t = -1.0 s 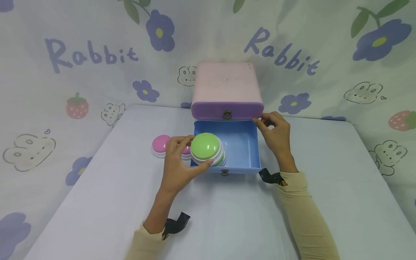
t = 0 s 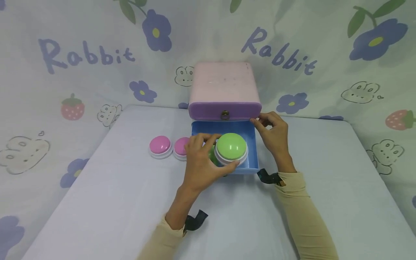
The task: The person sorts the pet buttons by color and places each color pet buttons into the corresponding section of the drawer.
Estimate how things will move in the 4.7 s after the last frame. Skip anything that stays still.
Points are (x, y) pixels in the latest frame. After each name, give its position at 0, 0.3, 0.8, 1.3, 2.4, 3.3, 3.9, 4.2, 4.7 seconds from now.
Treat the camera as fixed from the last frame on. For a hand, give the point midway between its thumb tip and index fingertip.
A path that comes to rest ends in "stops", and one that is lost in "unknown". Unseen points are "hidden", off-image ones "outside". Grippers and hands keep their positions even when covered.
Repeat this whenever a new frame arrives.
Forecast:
green pet button: (231, 148) (242, 148) (238, 156) (238, 156) (238, 156) (239, 140) (238, 134) (239, 130) (238, 126)
blue drawer: (224, 153) (224, 153) (224, 153) (224, 153) (224, 152) (224, 144) (225, 140) (226, 138) (225, 135)
left hand: (223, 151) (232, 149) (208, 155) (186, 165) (218, 178) (218, 159) (218, 152) (220, 146) (218, 142)

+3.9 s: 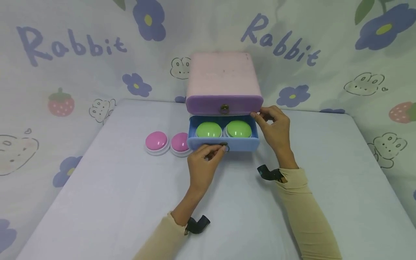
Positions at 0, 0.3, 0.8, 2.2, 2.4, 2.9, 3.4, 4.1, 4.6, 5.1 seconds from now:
green pet button: (238, 130) (239, 125) (238, 122) hidden hidden hidden hidden hidden hidden hidden
blue drawer: (224, 136) (225, 134) (223, 130) (222, 123) stops
left hand: (217, 149) (219, 143) (217, 139) (216, 127) (216, 126) (216, 126) (209, 136) (215, 138) (213, 139) (212, 142)

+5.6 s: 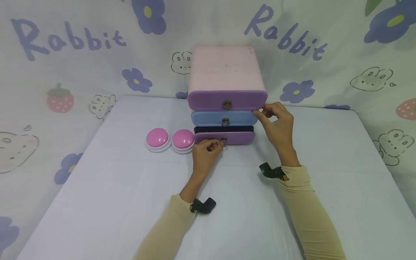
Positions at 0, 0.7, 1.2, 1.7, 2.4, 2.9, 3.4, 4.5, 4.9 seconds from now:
purple drawer: (225, 136) (225, 142) (225, 145) (225, 149) (226, 151) (226, 155) stops
left hand: (213, 145) (214, 154) (214, 160) (215, 168) (215, 174) (215, 181) (215, 187) (146, 142) (148, 140)

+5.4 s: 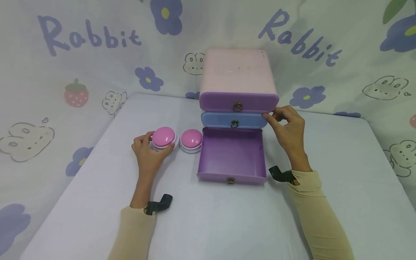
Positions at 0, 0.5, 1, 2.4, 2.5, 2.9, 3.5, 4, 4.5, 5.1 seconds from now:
pink pet button: (164, 138) (174, 140) (187, 143) (219, 155) (219, 161) stops
left hand: (156, 139) (165, 141) (179, 144) (209, 153) (205, 150) (185, 143) (182, 142) (183, 141) (179, 143) (186, 140)

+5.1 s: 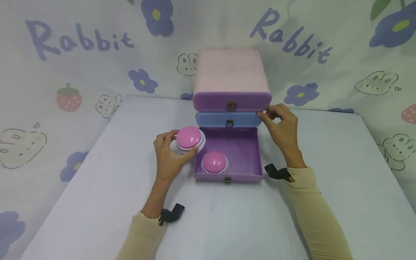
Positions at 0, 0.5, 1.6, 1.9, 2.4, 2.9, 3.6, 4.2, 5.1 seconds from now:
pink pet button: (214, 162) (214, 162) (214, 162) (214, 162) (214, 162) (214, 162) (216, 156) (215, 146) (215, 138)
pink pet button: (190, 139) (208, 140) (232, 148) (244, 148) (243, 160) (243, 160) (242, 156) (241, 146) (240, 138)
purple drawer: (229, 157) (229, 157) (229, 157) (229, 157) (229, 157) (229, 157) (229, 154) (228, 148) (228, 144)
left hand: (181, 141) (200, 142) (225, 151) (236, 150) (240, 152) (223, 175) (220, 178) (219, 165) (219, 155)

